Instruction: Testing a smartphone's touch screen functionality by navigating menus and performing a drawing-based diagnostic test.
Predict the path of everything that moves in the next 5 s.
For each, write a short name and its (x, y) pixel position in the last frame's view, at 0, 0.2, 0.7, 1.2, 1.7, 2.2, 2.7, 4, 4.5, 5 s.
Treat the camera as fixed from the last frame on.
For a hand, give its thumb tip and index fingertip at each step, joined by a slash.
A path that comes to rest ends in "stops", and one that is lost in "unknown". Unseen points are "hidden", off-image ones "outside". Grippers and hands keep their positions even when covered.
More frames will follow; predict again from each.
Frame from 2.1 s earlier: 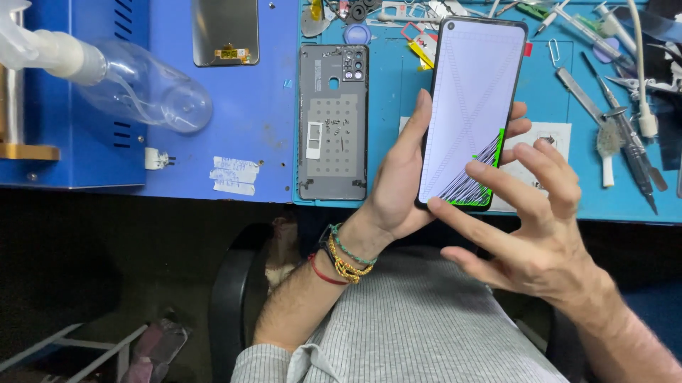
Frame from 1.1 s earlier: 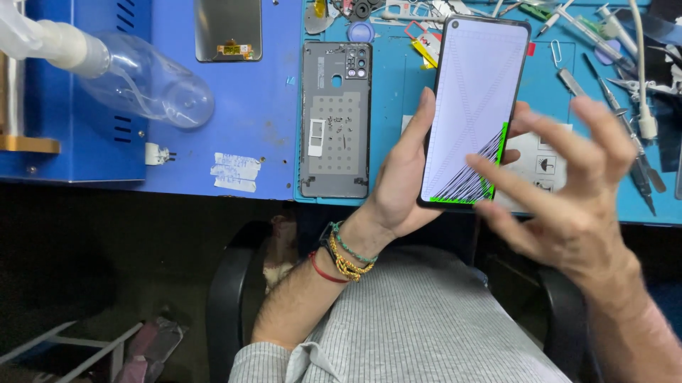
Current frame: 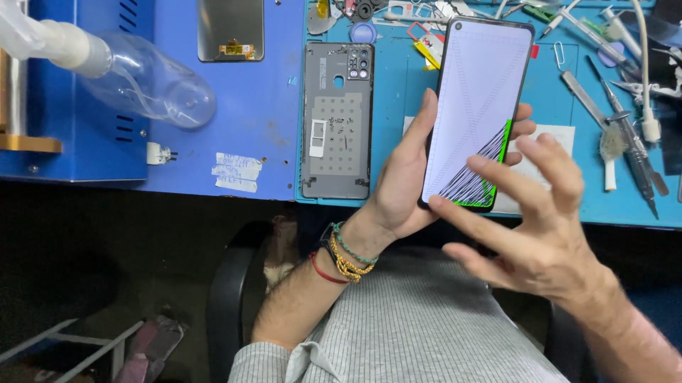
left hand: (429, 94)/(519, 103) (430, 96)/(508, 92) (431, 95)/(507, 89) (427, 94)/(512, 95) (427, 96)/(512, 101) (427, 95)/(516, 104) (431, 96)/(509, 94) (429, 96)/(508, 95) (431, 97)/(509, 99) (430, 96)/(512, 100)
right hand: (444, 247)/(439, 200) (503, 171)/(503, 127) (513, 154)/(509, 119) (475, 195)/(480, 149) (457, 228)/(450, 184) (454, 227)/(450, 182) (462, 212)/(460, 166) (488, 165)/(488, 125) (480, 180)/(477, 138) (490, 176)/(484, 136)

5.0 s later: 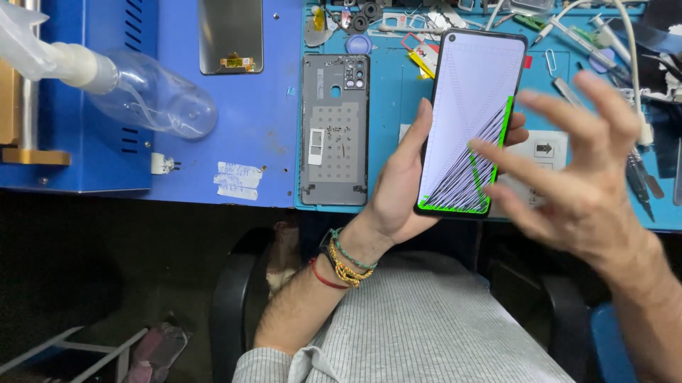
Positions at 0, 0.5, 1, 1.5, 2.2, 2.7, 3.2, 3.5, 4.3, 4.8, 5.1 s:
right hand: (489, 180)/(483, 141) (507, 151)/(495, 117) (512, 138)/(510, 90) (523, 133)/(523, 76) (477, 216)/(463, 164) (500, 174)/(491, 124) (509, 146)/(506, 95) (479, 198)/(465, 154) (519, 122)/(515, 77) (516, 137)/(510, 86) (449, 239)/(436, 193)

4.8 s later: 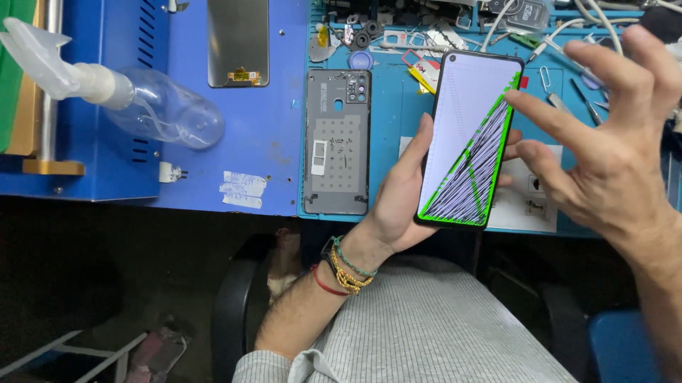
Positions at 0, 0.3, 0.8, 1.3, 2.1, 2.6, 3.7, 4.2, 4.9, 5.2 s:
right hand: (515, 150)/(509, 100) (450, 248)/(437, 203) (450, 248)/(437, 204) (448, 251)/(434, 209) (499, 156)/(496, 105) (514, 131)/(511, 92) (510, 123)/(509, 81) (513, 123)/(514, 75) (457, 238)/(434, 187) (526, 121)/(516, 68)

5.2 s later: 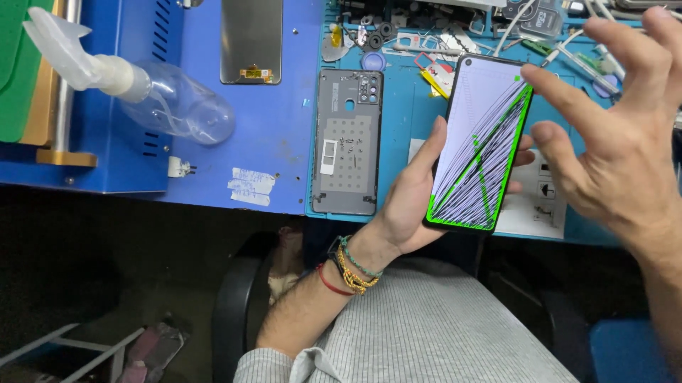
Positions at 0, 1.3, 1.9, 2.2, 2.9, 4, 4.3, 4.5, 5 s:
left hand: (442, 121)/(517, 120) (453, 121)/(517, 112) (450, 120)/(512, 108) (446, 122)/(513, 118) (448, 121)/(505, 114) (447, 121)/(507, 116) (446, 121)/(504, 116) (447, 121)/(508, 112) (448, 123)/(514, 121)
right hand: (540, 124)/(530, 72) (505, 177)/(494, 126) (524, 129)/(531, 67) (472, 214)/(460, 164) (512, 146)/(511, 97) (471, 209)/(459, 156) (476, 194)/(470, 142) (516, 130)/(517, 74) (518, 157)/(516, 106)

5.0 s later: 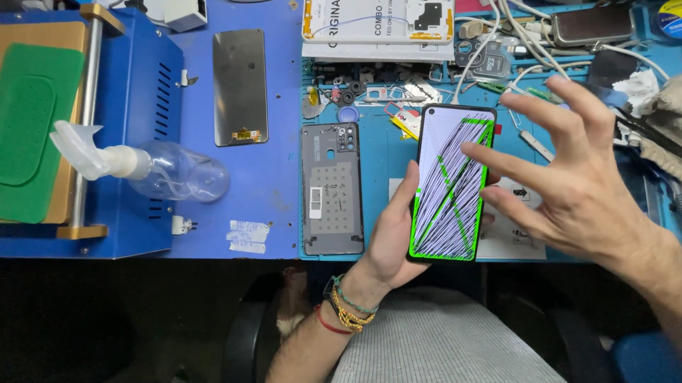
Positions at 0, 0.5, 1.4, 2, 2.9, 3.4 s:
right hand: (482, 191)/(471, 147) (501, 167)/(493, 121) (483, 176)/(478, 129) (485, 153)/(481, 110) (470, 178)/(465, 130) (466, 176)/(462, 128)

